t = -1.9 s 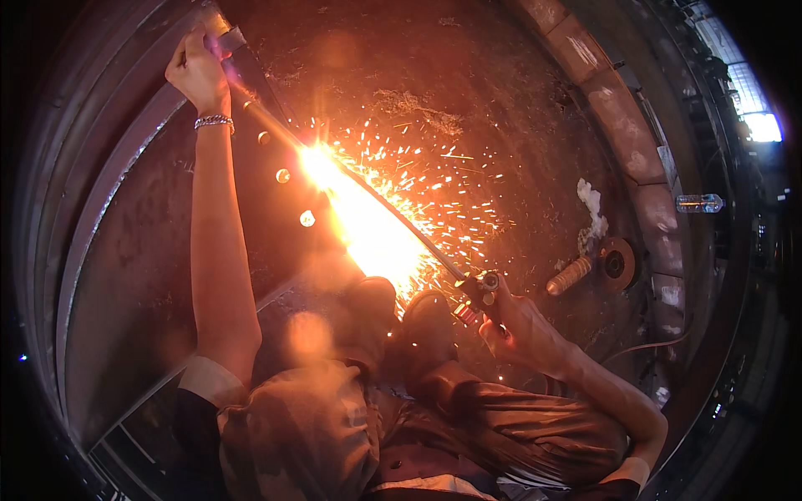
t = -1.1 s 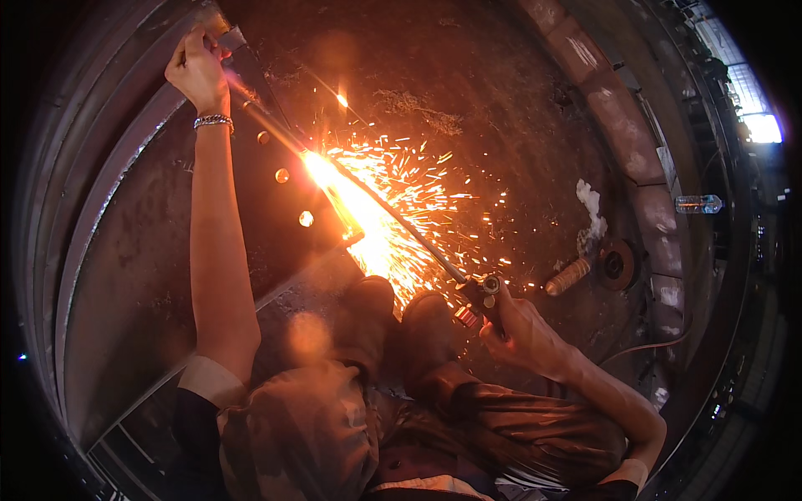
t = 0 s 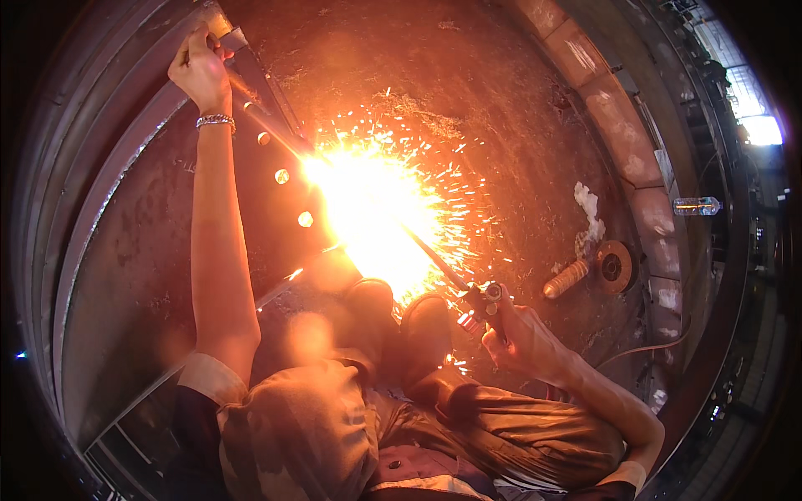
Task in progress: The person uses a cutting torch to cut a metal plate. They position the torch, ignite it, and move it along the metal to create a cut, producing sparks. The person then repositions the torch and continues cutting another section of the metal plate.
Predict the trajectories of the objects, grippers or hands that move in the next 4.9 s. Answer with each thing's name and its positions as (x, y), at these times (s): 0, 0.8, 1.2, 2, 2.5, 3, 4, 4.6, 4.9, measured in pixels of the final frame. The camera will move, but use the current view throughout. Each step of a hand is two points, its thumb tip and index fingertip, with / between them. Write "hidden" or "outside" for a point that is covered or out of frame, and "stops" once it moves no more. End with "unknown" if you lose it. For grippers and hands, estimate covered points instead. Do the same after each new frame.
long gas cutting torch: (435, 257) (436, 258) (438, 263) (441, 267) (444, 271) (446, 275) (448, 276) (452, 280) (453, 282)
right hand: (491, 339)/(496, 280) (491, 341)/(496, 287) (494, 337)/(492, 296) (495, 345)/(500, 289) (498, 345)/(494, 301) (499, 354)/(504, 300) (503, 356)/(508, 305) (508, 359)/(510, 309) (508, 361)/(505, 318)

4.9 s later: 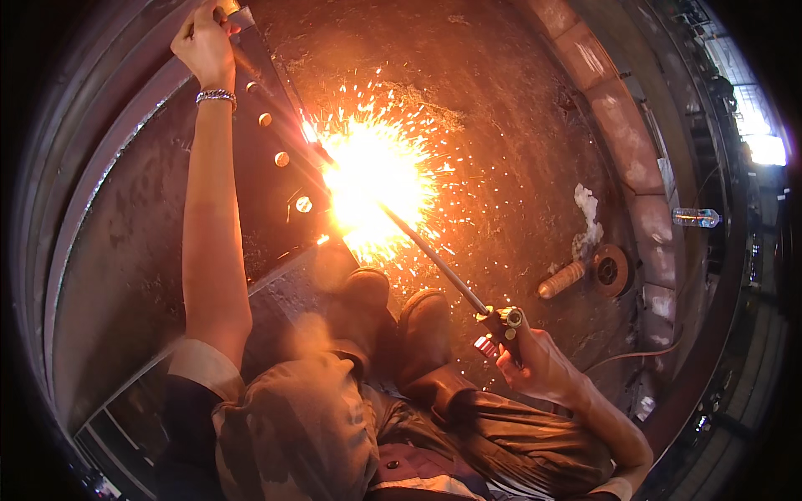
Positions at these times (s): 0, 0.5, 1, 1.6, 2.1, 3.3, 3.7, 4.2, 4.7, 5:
long gas cutting torch: (452, 276) (454, 278) (454, 279) (455, 283) (457, 288) (461, 293) (462, 296) (569, 236) (602, 293) (593, 321)
left hand: (207, 4)/(219, 17) (208, 3)/(221, 18) (209, 2)/(221, 17) (209, 2)/(221, 17) (209, 2)/(220, 16) (208, 2)/(219, 17) (209, 2)/(221, 16) outside/(226, 21) (221, 2)/(214, 36) (219, 6)/(212, 37)
right hand: (505, 360)/(504, 315) (507, 361)/(500, 324) (509, 361)/(504, 326) (512, 366)/(504, 328) (511, 370)/(503, 328) (515, 377)/(517, 322) (514, 374)/(503, 337) (562, 343)/(559, 324) (578, 375)/(579, 361) (558, 411)/(566, 385)

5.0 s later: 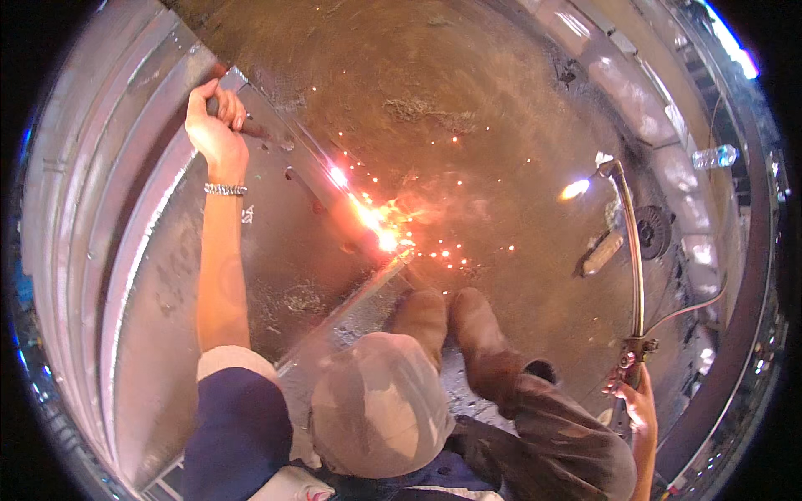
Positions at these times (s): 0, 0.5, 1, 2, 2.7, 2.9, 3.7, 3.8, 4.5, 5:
long gas cutting torch: (638, 294) (602, 285) (610, 252) (602, 242) (599, 245) (598, 247) (600, 245) (599, 246) (593, 247) (585, 250)
flat steel guide bar with handle: (308, 165) (312, 174) (306, 179) (278, 153) (280, 194) (289, 186) (306, 176) stops
left hand: (210, 82)/(213, 114) (204, 109)/(212, 140) (208, 100)/(214, 137) (199, 83)/(217, 100) (160, 108)/(175, 145) (180, 107)/(197, 137) (200, 101)/(217, 124) stops
right hand: (619, 387)/(623, 361) (602, 372)/(603, 353) (611, 338)/(611, 320) (614, 335)/(609, 317) (611, 340)/(608, 323) (611, 343)/(607, 326) (610, 341)/(606, 323) (610, 341)/(605, 324) (607, 342)/(602, 322) (601, 347)/(596, 326)

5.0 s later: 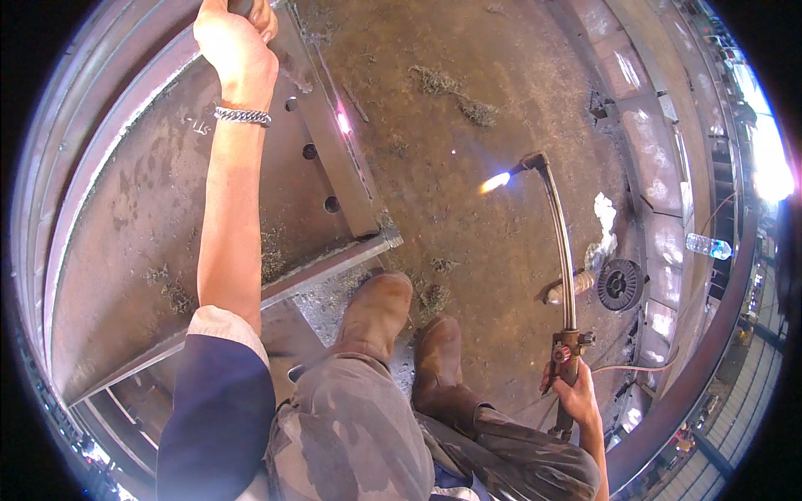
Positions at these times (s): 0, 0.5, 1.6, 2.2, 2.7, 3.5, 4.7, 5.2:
flat steel guide bar with handle: (317, 113) (324, 112) (333, 118) (322, 118) (319, 120) (319, 119) (319, 114) (321, 111)
left hand: outside/(227, 23) outside/(235, 16) outside/(225, 18) outside/(195, 30) outside/(215, 19) outside/(210, 30) outside/(231, 29) outside/(229, 25)

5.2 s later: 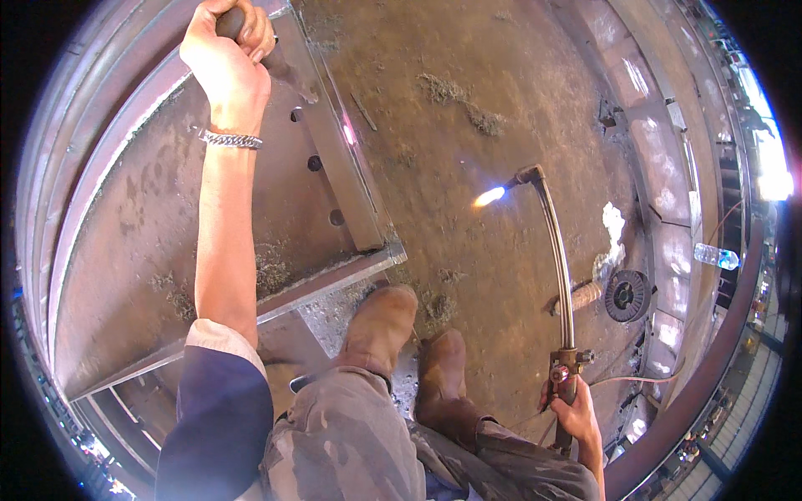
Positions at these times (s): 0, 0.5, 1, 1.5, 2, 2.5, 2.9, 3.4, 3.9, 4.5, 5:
long gas cutting torch: (564, 301) (564, 302) (556, 306) (535, 312) (490, 325) (498, 312) (544, 256) (547, 248) (526, 281) (495, 311) (483, 322)
left hand: outside/(229, 36) (214, 7)/(218, 42) outside/(229, 30) outside/(230, 29) outside/(247, 7) outside/(247, 22) outside/(239, 11) outside/(249, 21) outside/(247, 18) outside/(246, 12) outside/(247, 10)
right hand: (552, 401)/(552, 384) (553, 405)/(552, 383) (551, 411)/(546, 392) (546, 414)/(552, 402) (529, 422)/(533, 399) (534, 402)/(539, 383) (568, 337)/(572, 317) (568, 348)/(572, 323) (562, 383)/(564, 363) (530, 398)/(532, 376) (520, 405)/(526, 385)

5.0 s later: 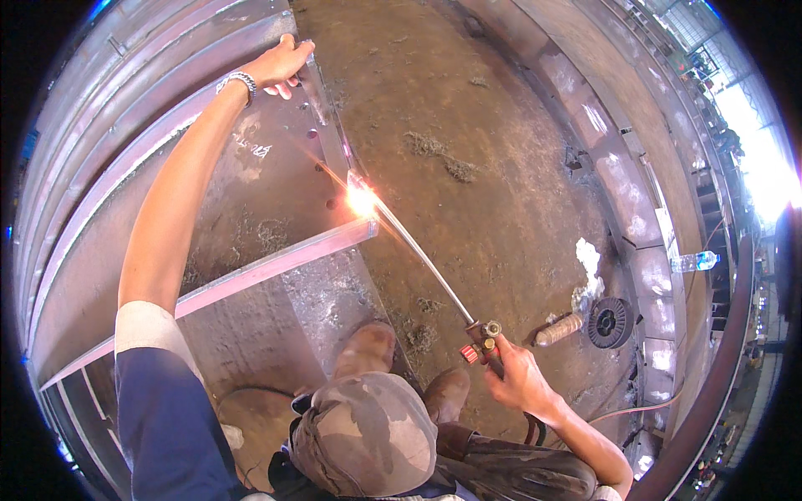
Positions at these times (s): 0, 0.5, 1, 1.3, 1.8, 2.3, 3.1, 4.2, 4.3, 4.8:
long gas cutting torch: (445, 287) (446, 289) (445, 289) (446, 289) (446, 290) (447, 291) (449, 298) (454, 309) stops

